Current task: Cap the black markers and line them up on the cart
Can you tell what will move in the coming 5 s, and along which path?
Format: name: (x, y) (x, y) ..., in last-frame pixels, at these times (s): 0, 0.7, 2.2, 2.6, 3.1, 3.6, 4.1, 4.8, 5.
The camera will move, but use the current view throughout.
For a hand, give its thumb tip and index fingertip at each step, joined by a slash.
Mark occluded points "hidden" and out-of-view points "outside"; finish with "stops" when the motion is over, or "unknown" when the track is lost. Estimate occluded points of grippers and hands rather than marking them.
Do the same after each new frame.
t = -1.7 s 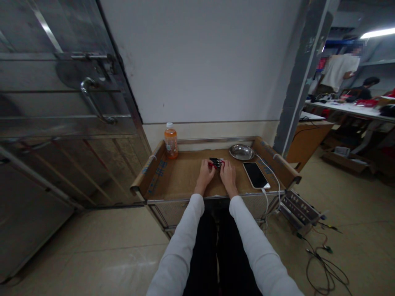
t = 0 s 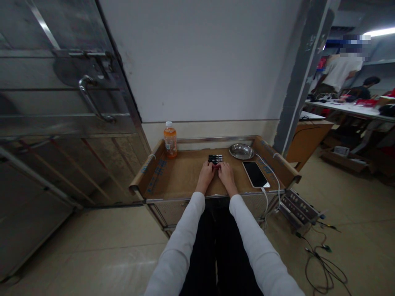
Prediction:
left hand: (214, 168)/(215, 168) (201, 167)/(203, 163) (202, 166)/(201, 164) (210, 168)/(213, 167) (212, 167)/(216, 166) (211, 162)/(215, 160) stops
right hand: (221, 168)/(217, 166) (227, 169)/(226, 162) (225, 169)/(225, 165) (226, 167)/(225, 165) (221, 169)/(220, 167) (221, 165)/(219, 162) (221, 164)/(219, 161) (220, 164)/(218, 161) (218, 165)/(214, 162)

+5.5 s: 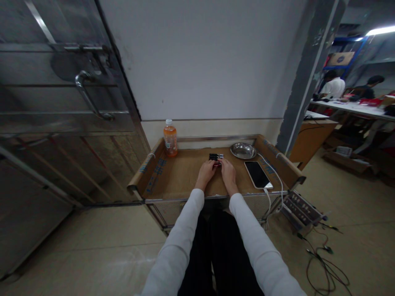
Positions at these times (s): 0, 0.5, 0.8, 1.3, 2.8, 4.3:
red marker: (217, 164) (218, 161) (218, 161) (214, 161) (196, 163) (195, 162)
left hand: (216, 167)/(218, 165) (214, 164)/(216, 161) (214, 164)/(216, 160) (213, 163)/(215, 160) (201, 164)/(202, 162) (214, 166)/(216, 163)

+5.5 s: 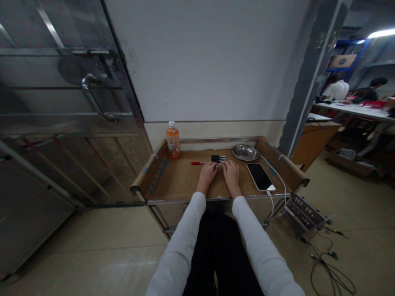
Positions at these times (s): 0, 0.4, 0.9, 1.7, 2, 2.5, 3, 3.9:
black marker: (218, 165) (214, 162) (204, 161) (198, 165) stops
left hand: (217, 167)/(218, 165) (215, 164)/(215, 162) (208, 162)/(207, 161) (210, 166)/(212, 163) (214, 166)/(216, 166) (216, 168)/(218, 167) (216, 168)/(218, 165) (220, 168)/(219, 166)
right hand: (225, 165)/(222, 163) (222, 168)/(217, 156) (222, 169)/(218, 157) (223, 168)/(220, 164) (224, 168)/(223, 164) (224, 168)/(222, 166) (221, 169)/(219, 167) (226, 165)/(225, 164)

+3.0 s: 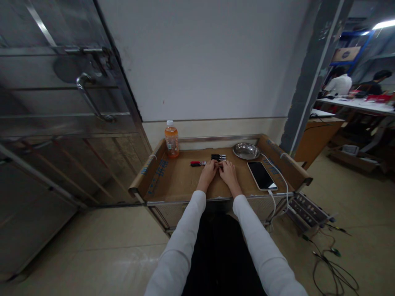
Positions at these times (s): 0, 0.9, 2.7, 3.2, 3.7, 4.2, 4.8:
black marker: (218, 160) (221, 165) (216, 161) (212, 160) (198, 166) stops
left hand: (216, 167)/(218, 164) (220, 168)/(219, 166) (216, 164)/(217, 162) (213, 162)/(213, 157) (200, 167)/(202, 165) (204, 167)/(203, 165) (213, 164)/(215, 163)

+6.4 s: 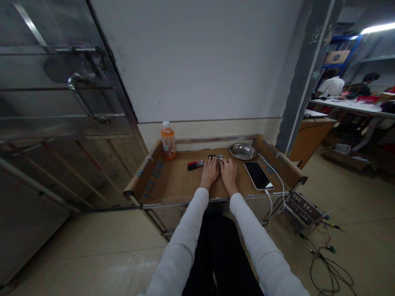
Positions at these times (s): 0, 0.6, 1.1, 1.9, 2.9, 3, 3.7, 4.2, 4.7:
black marker: (217, 159) (218, 163) (215, 162) (194, 169) stops
left hand: (216, 167)/(218, 158) (217, 166)/(216, 165) (215, 165)/(215, 163) (197, 169)/(198, 168) (206, 168)/(205, 164) (208, 167)/(208, 164) (211, 164)/(213, 164) (213, 164)/(215, 162) (218, 161)/(219, 154)
right hand: (222, 163)/(222, 161) (225, 163)/(224, 161) (223, 166)/(217, 154) (220, 168)/(219, 164) (220, 164)/(219, 161) (220, 164)/(219, 162) (222, 164)/(221, 163) (221, 164)/(218, 162) (224, 161)/(223, 159)

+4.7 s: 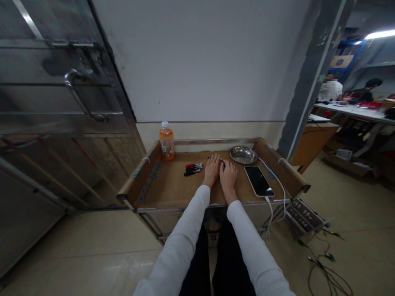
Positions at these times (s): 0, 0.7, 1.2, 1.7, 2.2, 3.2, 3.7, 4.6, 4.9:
black marker: (216, 159) (216, 164) (205, 164) (193, 173) (192, 175) (192, 175) (192, 174) (214, 166) (216, 167)
left hand: (218, 164)/(220, 157) (215, 168)/(215, 164) (208, 166)/(207, 165) (202, 173)/(201, 170) (209, 173)/(208, 169) (210, 174)/(213, 173) (201, 173)/(198, 168) (208, 172)/(208, 163) (214, 171)/(214, 161)
right hand: (224, 165)/(223, 162) (222, 167)/(220, 163) (216, 174)/(213, 160) (218, 173)/(218, 169) (218, 174)/(218, 169) (219, 174)/(218, 171) (219, 174)/(218, 170) (221, 171)/(217, 168) (218, 172)/(217, 167)

